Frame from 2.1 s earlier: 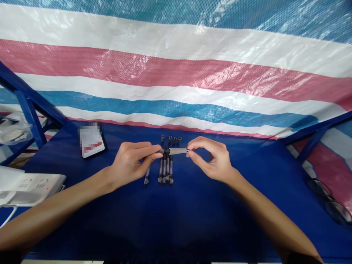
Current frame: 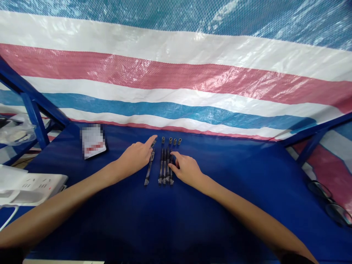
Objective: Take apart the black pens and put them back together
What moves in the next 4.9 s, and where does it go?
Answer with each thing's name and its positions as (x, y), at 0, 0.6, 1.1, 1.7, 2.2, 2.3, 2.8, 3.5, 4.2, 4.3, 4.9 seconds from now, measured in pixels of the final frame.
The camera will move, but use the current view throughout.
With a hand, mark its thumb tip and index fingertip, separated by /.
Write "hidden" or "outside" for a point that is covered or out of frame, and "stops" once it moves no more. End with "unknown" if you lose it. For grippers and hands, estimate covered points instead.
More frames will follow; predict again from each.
black pen: (151, 150) (168, 159) (161, 158) (144, 167) (147, 168) (144, 178) stops
black pen: (149, 169) (149, 169) (149, 169) (149, 169) (150, 168) (148, 177) stops
black pen: (171, 168) (171, 168) (171, 168) (178, 169) (180, 168) (175, 159) (169, 145) (170, 152) (172, 151) (172, 153) (168, 152)
gray pen grip tip: (180, 141) (180, 141) (180, 141) (180, 141) (180, 141) (180, 141) (180, 141) (186, 144) (187, 150) (186, 151) (179, 152)
left hand: (151, 148)/(156, 136) (168, 165)/(173, 157) (163, 158)/(161, 159) (152, 155)/(144, 161) (158, 148)/(149, 156) (166, 153)/(159, 158) (161, 148)/(162, 151) (166, 156)/(167, 151) (165, 156)/(165, 153) (166, 157)/(165, 155) (164, 156)/(166, 149)
right hand: (171, 163)/(170, 154) (181, 158)/(179, 161) (176, 154)/(173, 153) (176, 162)/(173, 150) (179, 155)/(173, 150) (178, 153)/(175, 150) (184, 142)/(183, 133) (185, 142)/(186, 145) (189, 145)/(189, 148) (189, 144)/(189, 148) (183, 151)/(181, 151)

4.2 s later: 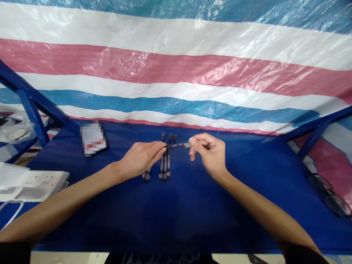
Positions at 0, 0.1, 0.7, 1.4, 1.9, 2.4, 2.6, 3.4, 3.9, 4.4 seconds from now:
black pen: (172, 146) (172, 148) (169, 147) (171, 148) (169, 148) (169, 143) (168, 145) (167, 155) (167, 157) (167, 149)
gray pen grip tip: (187, 145) (186, 146) (180, 147) (181, 148) (180, 149) (181, 144) (179, 146) (177, 155) (175, 157) (173, 149)
right hand: (189, 139)/(190, 143) (189, 139)/(189, 143) (184, 146)/(181, 146) (183, 148)/(180, 150) (182, 151)/(179, 149) (190, 146)/(189, 146) (189, 147)/(187, 148) (188, 157)/(184, 156) (185, 160)/(182, 158) (188, 151)/(185, 147)

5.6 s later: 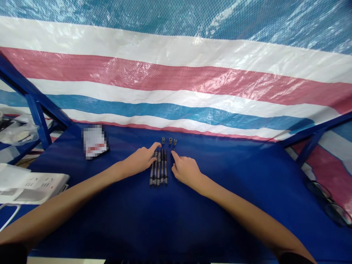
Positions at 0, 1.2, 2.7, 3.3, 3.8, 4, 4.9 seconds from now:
gray pen grip tip: (175, 142) (175, 142) (185, 146) (180, 152) (183, 156) (185, 153) (183, 152)
left hand: (156, 157)/(161, 148) (163, 151)/(169, 149) (161, 148)/(165, 144) (162, 153)/(167, 149) stops
right hand: (175, 164)/(173, 151) (178, 147)/(174, 145) (190, 147)/(188, 144) (185, 154)/(182, 151) (180, 159)/(176, 152) (183, 157)/(179, 150) (185, 154)/(181, 149)

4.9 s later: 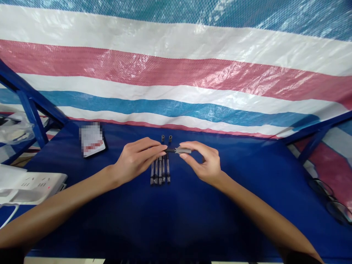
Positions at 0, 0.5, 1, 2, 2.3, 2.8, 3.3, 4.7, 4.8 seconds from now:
black pen: (171, 150) (170, 147) (172, 152) (168, 160) (168, 159) (150, 143) (145, 169) (146, 172) (146, 172)
black pen: (168, 167) (168, 167) (168, 167) (168, 167) (168, 167) (168, 167) (179, 172) (166, 140) (165, 138)
gray pen grip tip: (183, 150) (180, 147) (179, 151) (175, 159) (173, 158) (153, 139) hidden hidden hidden
left hand: (163, 153)/(168, 148) (161, 150)/(166, 145) (163, 154)/(169, 151) (165, 160)/(168, 154) (166, 160)/(170, 153) (149, 144)/(153, 131) (151, 154)/(156, 143) (160, 143)/(161, 143) (160, 141)/(159, 143)
right hand: (185, 152)/(181, 147) (191, 147)/(189, 150) (189, 150)/(185, 153) (185, 160)/(181, 160) (183, 160)/(179, 160) (168, 160)/(168, 152) (174, 163)/(169, 152) (170, 151)/(166, 143) (169, 151)/(166, 142)

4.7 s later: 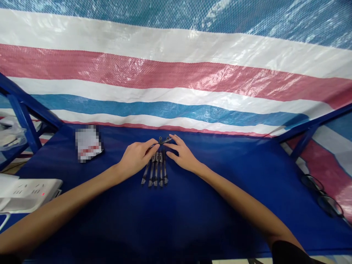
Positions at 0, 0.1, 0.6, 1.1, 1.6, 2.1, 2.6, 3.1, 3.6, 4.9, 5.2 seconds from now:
black pen: (163, 143) (162, 141) (162, 149) (161, 152) (158, 156) (165, 151) (155, 155) (154, 154) (153, 161) (152, 155) (154, 156)
gray pen grip tip: (168, 139) (169, 140) (176, 145) (174, 151) (181, 153) (178, 150) (180, 145) (176, 150) (172, 153) (167, 159) (167, 159)
left hand: (158, 145)/(158, 146) (158, 144)/(156, 146) (160, 152)/(160, 150) (157, 154)/(158, 150) (156, 160)/(159, 153) (158, 157)/(159, 152) (152, 156)/(156, 153) (152, 154)/(156, 151) (153, 159)/(156, 154) (154, 163)/(160, 156) (156, 164)/(161, 156)
right hand: (167, 152)/(163, 145) (167, 153)/(163, 144) (180, 146)/(176, 146) (179, 150)/(174, 149) (185, 156)/(184, 153) (183, 149)/(181, 148) (184, 145)/(183, 144) (181, 148)/(181, 145) (178, 153)/(177, 150) (171, 158)/(169, 156) (169, 159)/(168, 159)

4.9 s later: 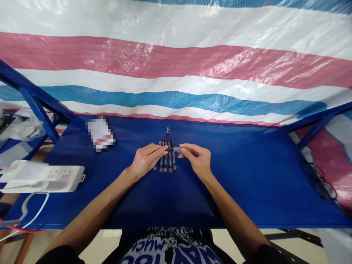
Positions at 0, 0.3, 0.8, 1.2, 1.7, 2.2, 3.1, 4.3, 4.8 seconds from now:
right hand: (181, 149)/(179, 147) (179, 149)/(178, 149) (179, 149)/(178, 149) (184, 150)/(184, 151) (183, 153)/(183, 156) stops

